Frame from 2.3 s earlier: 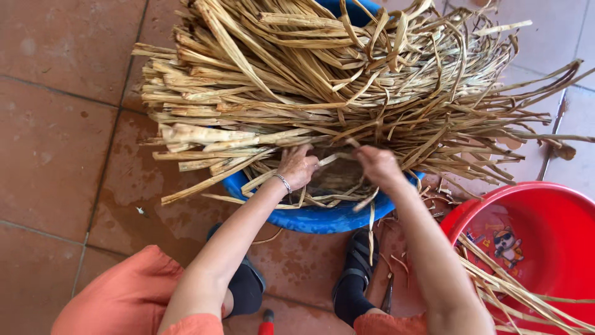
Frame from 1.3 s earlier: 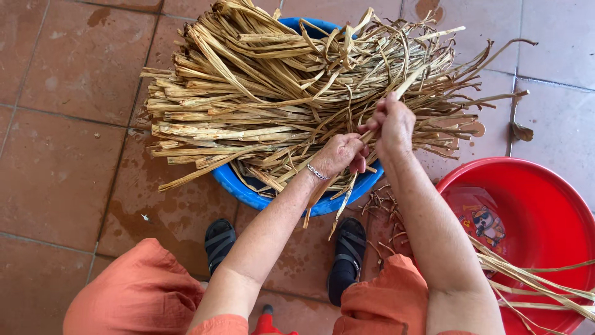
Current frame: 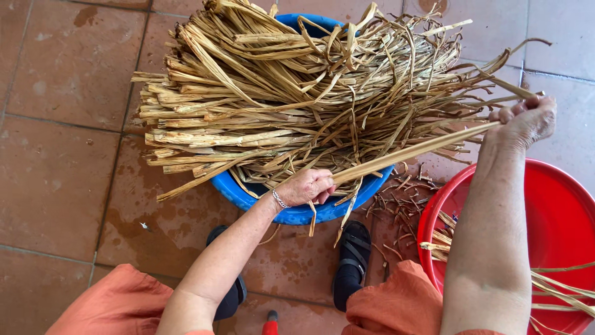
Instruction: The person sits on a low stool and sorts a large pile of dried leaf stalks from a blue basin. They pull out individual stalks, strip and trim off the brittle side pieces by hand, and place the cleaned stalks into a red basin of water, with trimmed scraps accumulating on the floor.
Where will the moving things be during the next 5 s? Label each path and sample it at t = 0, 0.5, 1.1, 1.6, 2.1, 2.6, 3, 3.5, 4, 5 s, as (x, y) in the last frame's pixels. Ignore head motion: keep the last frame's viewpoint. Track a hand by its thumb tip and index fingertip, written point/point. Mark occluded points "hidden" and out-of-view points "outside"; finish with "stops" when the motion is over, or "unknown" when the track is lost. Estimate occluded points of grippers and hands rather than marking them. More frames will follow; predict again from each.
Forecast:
wide pale dried stalk: (418, 149) (388, 110) (420, 110) (420, 109) (397, 119) (405, 122) (363, 126) (358, 132) (380, 138) (572, 308)
left hand: (331, 179)/(328, 191) (353, 164)/(353, 179) (362, 182)/(365, 195) (341, 194)/(350, 194) (326, 170)/(321, 186) (314, 175)/(316, 174) (300, 183)/(302, 162) (304, 173)/(313, 161) (280, 173)/(280, 165) (274, 194)/(269, 165)
right hand: (550, 89)/(534, 94) (380, 112)/(361, 125) (429, 91)/(412, 107) (439, 85)/(417, 102) (427, 82)/(407, 100) (434, 89)/(417, 103) (340, 156)/(340, 143) (321, 171)/(324, 165) (416, 110)/(409, 113) outside

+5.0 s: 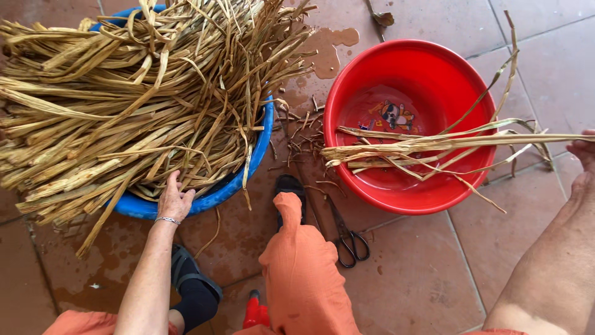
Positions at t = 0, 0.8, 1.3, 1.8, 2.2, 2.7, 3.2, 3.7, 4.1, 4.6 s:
pale dried stalk with thin tip: hidden hidden (209, 146) (227, 136) (254, 126) (272, 123) (321, 123) (326, 114) (301, 129) (310, 130)
left hand: (197, 187)/(178, 164) (233, 163)/(227, 156) (191, 144)/(191, 143) (193, 163)/(198, 158) (232, 174)/(235, 163) (279, 123)/(279, 127) (284, 151)/(282, 153) (263, 152)/(263, 155) (286, 146)/(287, 149) (296, 145)/(294, 146)
right hand: (574, 120)/(563, 123) (379, 130)/(381, 125) (252, 167)/(253, 160) (239, 105)/(228, 101) (261, 89)/(251, 86) (283, 97)/(275, 101) (383, 52)/(374, 52) (413, 50)/(401, 43) (310, 104)/(298, 110) (344, 83)/(335, 90)

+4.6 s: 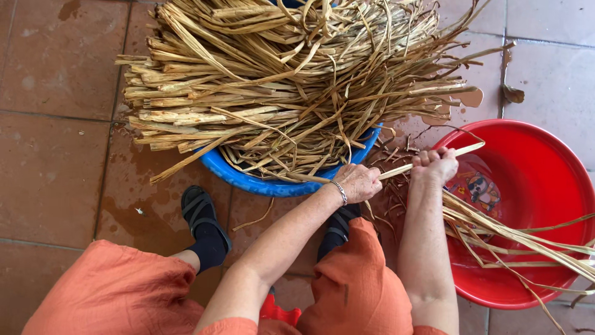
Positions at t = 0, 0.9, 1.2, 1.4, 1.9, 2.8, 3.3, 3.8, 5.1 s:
pale dried stalk with thin tip: (395, 172) (408, 167) (403, 171) (397, 164) (342, 121) (449, 195) (533, 251) hidden hidden
slender tan dried stalk: hidden hidden hidden hidden hidden hidden (362, 116) (376, 143) (401, 174)
left hand: (379, 181)/(374, 181) (330, 185)/(325, 188) (315, 191)/(311, 193) (294, 182)/(291, 185) (275, 170)/(275, 172) (309, 146)/(306, 137) (323, 151)/(326, 140) (344, 170)/(347, 165) (391, 181)/(384, 183)
right hand: (454, 145)/(443, 148) (474, 147)/(464, 147) (483, 151)/(472, 149) (483, 145)/(467, 145) (330, 149)/(327, 142) (532, 216)/(520, 215) (569, 269)/(563, 263) (480, 216)/(468, 211) (453, 140)/(447, 141)

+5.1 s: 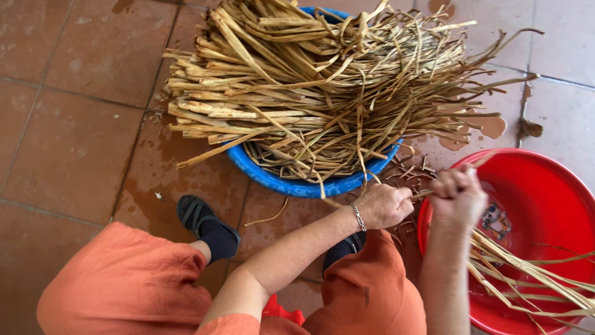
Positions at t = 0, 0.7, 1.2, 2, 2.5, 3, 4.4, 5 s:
slender tan dried stalk: (418, 195) (453, 212) (405, 202) (513, 245) (581, 287) hidden hidden hidden
slender tan dried stalk: hidden hidden hidden hidden hidden (332, 150) (393, 183) (415, 184)
left hand: (407, 199)/(400, 200) (345, 191)/(340, 192) (379, 205)/(376, 204) (283, 172)/(291, 162) (286, 154)/(286, 146) (319, 156)/(317, 154) (380, 190)/(374, 193) (326, 192)/(321, 195)
right hand: (474, 167)/(468, 168) outside (453, 190)/(439, 187) outside outside (457, 220)/(444, 216) (432, 164)/(416, 171) (493, 171)/(473, 171)

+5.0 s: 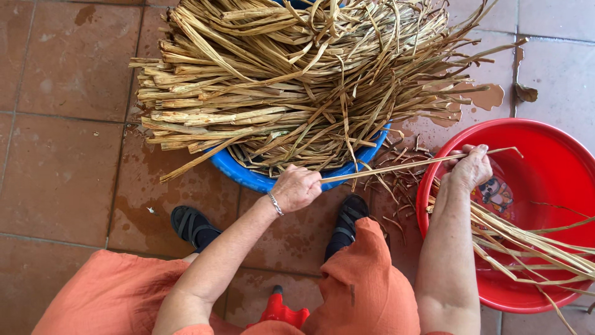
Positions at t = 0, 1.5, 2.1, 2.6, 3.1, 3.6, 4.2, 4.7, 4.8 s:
long brownish dried stalk: hidden (313, 135) (339, 125) (384, 145) (392, 167) (420, 167) (452, 146) (431, 131) (444, 127)
left hand: (318, 184)/(313, 188) (294, 154)/(296, 153) (291, 164)/(293, 156) (366, 153)/(372, 146) (385, 171)/(380, 176) (356, 179)/(351, 181) (355, 159)/(349, 163) (374, 159)/(369, 161) (366, 162)/(364, 166)
right hand: (489, 141)/(468, 144) (565, 252)/(557, 254) (401, 130)/(386, 113) (411, 134)/(401, 129) (435, 141)/(424, 144) (522, 130)/(508, 128) (568, 146)/(550, 130) (460, 110)/(451, 105) (469, 106)/(459, 103)

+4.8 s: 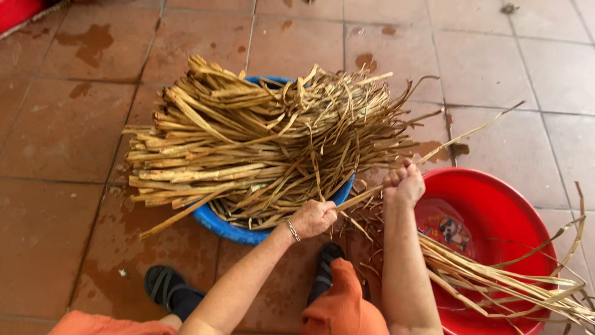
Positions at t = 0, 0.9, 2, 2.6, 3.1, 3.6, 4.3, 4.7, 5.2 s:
long brownish dried stalk: (395, 179) (357, 166) (317, 205) (482, 281) hidden hidden hidden hidden hidden
thin tan dried stalk: hidden hidden hidden hidden (323, 205) (338, 222) (379, 223) (398, 224) (412, 201)
left hand: (335, 211)/(334, 215) (257, 213)/(251, 216) (251, 217)/(249, 200) (286, 215)/(284, 214) (274, 207)/(275, 205) (277, 220)/(277, 217) (373, 232)/(370, 229) (353, 236)/(348, 236) (316, 210)/(311, 211)
right hand: (412, 162)/(404, 160) (325, 180)/(324, 177) (358, 183)/(346, 190) (570, 306)/(557, 297) (465, 263)/(448, 256) (381, 213)/(371, 210) (391, 213)/(376, 217) (463, 209)/(447, 212) (538, 188)/(520, 188)

